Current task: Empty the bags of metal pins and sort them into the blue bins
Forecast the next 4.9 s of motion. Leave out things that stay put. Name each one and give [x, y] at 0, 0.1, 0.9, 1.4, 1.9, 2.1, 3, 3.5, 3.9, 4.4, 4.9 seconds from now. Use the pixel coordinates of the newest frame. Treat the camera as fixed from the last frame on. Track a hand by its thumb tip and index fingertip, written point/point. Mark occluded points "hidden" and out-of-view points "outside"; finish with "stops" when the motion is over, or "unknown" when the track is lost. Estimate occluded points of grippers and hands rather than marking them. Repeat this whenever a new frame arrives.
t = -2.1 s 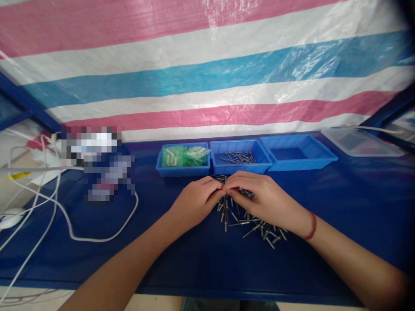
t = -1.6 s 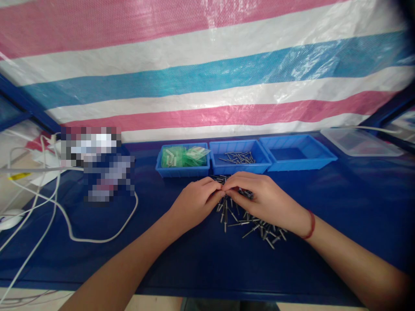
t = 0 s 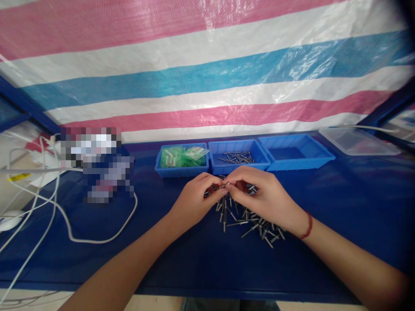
small metal pin: [224, 185] [224, 182] [242, 157] hidden hidden hidden hidden hidden hidden hidden hidden
small metal pin: hidden hidden hidden hidden hidden hidden [226, 185] [226, 182] [223, 178] [224, 177] [235, 155]
left hand: [227, 190]/[224, 190] [223, 187]/[221, 187] [222, 200]/[228, 202] [224, 196]/[227, 196] [225, 199]/[228, 198] [225, 199]/[227, 198] [224, 194]/[226, 188] [227, 190]/[225, 187] [219, 180]/[220, 178] [219, 180]/[221, 178] [221, 184]/[223, 175]
right hand: [230, 188]/[226, 190] [231, 186]/[227, 187] [247, 158]/[246, 160] [243, 186]/[241, 192] [238, 187]/[238, 191] [236, 185]/[238, 189] [232, 185]/[227, 186] [228, 178]/[226, 180] [226, 179]/[224, 188] [227, 178]/[226, 184] [240, 158]/[241, 160]

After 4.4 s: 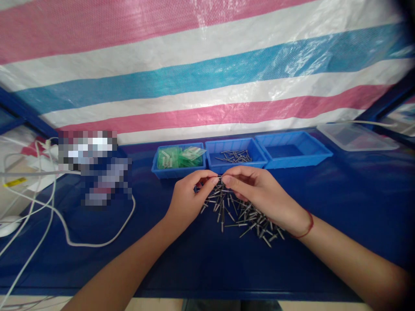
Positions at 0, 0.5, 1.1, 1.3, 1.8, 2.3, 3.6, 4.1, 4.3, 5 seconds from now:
small metal pin: [220, 177] [231, 155] hidden hidden hidden hidden hidden hidden hidden hidden
small metal pin: hidden hidden hidden hidden hidden hidden [223, 188] [222, 181] [220, 181] [227, 159]
left hand: [216, 180]/[218, 179] [217, 184]/[220, 175] [212, 188]/[221, 188] [213, 190]/[222, 190] [214, 190]/[222, 191] [215, 191]/[222, 193] [223, 194]/[224, 196] [224, 188]/[226, 189] [225, 190]/[225, 190] [220, 186]/[219, 172]
right hand: [223, 179]/[222, 185] [236, 158]/[237, 160] [231, 186]/[233, 190] [231, 188]/[229, 193] [233, 189]/[230, 194] [233, 190]/[232, 194] [230, 186]/[227, 191] [224, 185]/[225, 186] [225, 187]/[223, 191] [234, 165]/[230, 163]

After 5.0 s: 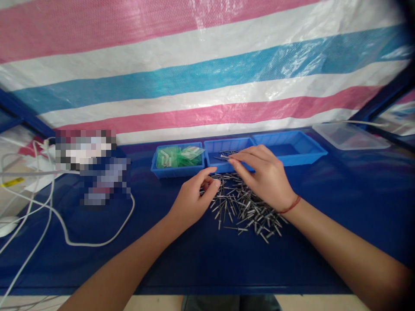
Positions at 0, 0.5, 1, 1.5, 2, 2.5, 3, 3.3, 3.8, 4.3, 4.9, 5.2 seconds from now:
small metal pin: hidden hidden hidden hidden hidden [220, 185] [217, 184] [217, 183] [220, 178] [231, 158] hidden hidden
left hand: [219, 184]/[218, 171] [215, 184]/[217, 171] [217, 188]/[222, 180] [218, 188]/[223, 182] [217, 189]/[223, 184] [222, 191]/[225, 190] [225, 191]/[223, 199] [226, 192]/[222, 198] [218, 183]/[217, 185] [223, 191]/[228, 187] [228, 204]/[228, 203] [228, 203]/[226, 203]
right hand: [232, 163]/[228, 162] [236, 181]/[234, 184] [231, 190]/[230, 195] [228, 191]/[230, 195] [227, 192]/[229, 194] [226, 183]/[223, 188] [222, 184]/[224, 187] [222, 183]/[222, 187] [227, 178]/[225, 180] [237, 158]/[238, 159] [237, 166]/[238, 173] [237, 168]/[238, 178]

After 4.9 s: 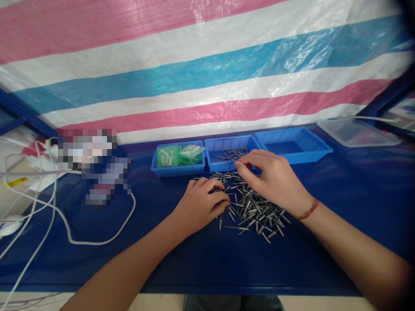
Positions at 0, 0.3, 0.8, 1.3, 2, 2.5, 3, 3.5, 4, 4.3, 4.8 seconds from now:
small metal pin: hidden hidden hidden hidden [223, 182] [220, 176] [220, 176] [231, 156] hidden hidden hidden
left hand: [229, 204]/[229, 202] [229, 202]/[227, 202] [218, 191]/[223, 187] [218, 186]/[219, 183] [222, 186]/[221, 184] [223, 182]/[221, 182] [219, 182]/[218, 182] [216, 181]/[217, 178] [216, 183]/[215, 182] stops
right hand: [238, 165]/[239, 172] [238, 167]/[239, 177] [246, 178]/[242, 183] [231, 180]/[229, 182] [232, 182]/[229, 184] [226, 178]/[224, 178] [227, 178]/[221, 180] [237, 157]/[238, 159] [228, 177]/[231, 183] [223, 181]/[223, 185] [225, 182]/[222, 183]

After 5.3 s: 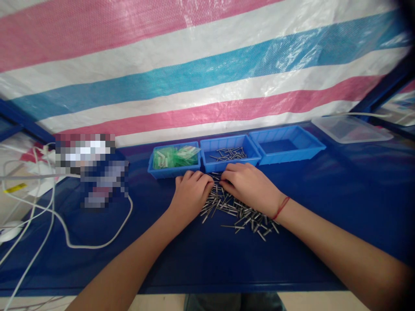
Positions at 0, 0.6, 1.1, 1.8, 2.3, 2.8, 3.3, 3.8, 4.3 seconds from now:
small metal pin: hidden [221, 181] [217, 178] [217, 181] [228, 154] hidden hidden hidden hidden
left hand: [214, 184]/[212, 186] [217, 185]/[218, 184] [218, 185]/[220, 184] [218, 186]/[217, 185] [209, 178]/[210, 179] [218, 188]/[217, 187] [215, 179]/[216, 179] [216, 181]/[218, 178] [218, 184]/[219, 183]
right hand: [222, 182]/[226, 185] [228, 182]/[228, 186] [222, 178]/[222, 182] [224, 182]/[222, 186] [233, 154]/[236, 156] [224, 173]/[232, 183] [217, 179]/[223, 183] [219, 177]/[220, 182] [219, 178]/[217, 182]

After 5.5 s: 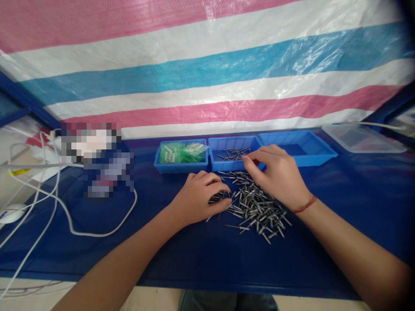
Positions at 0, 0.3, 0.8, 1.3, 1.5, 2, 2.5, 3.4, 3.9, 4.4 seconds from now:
left hand: [230, 201]/[230, 194] [231, 207]/[227, 200] [230, 205]/[226, 201] [223, 193]/[225, 190] [218, 188]/[223, 185] [218, 193]/[221, 188] [219, 195]/[223, 188] [220, 195]/[223, 187] [220, 194]/[222, 188] [221, 194]/[220, 185]
right hand: [245, 159]/[247, 168] [243, 162]/[246, 171] [241, 164]/[244, 174] [239, 167]/[245, 178] [239, 175]/[242, 183] [230, 189]/[229, 188] [235, 188]/[233, 190] [234, 188]/[234, 189] [232, 190]/[234, 192] [235, 182]/[232, 185]

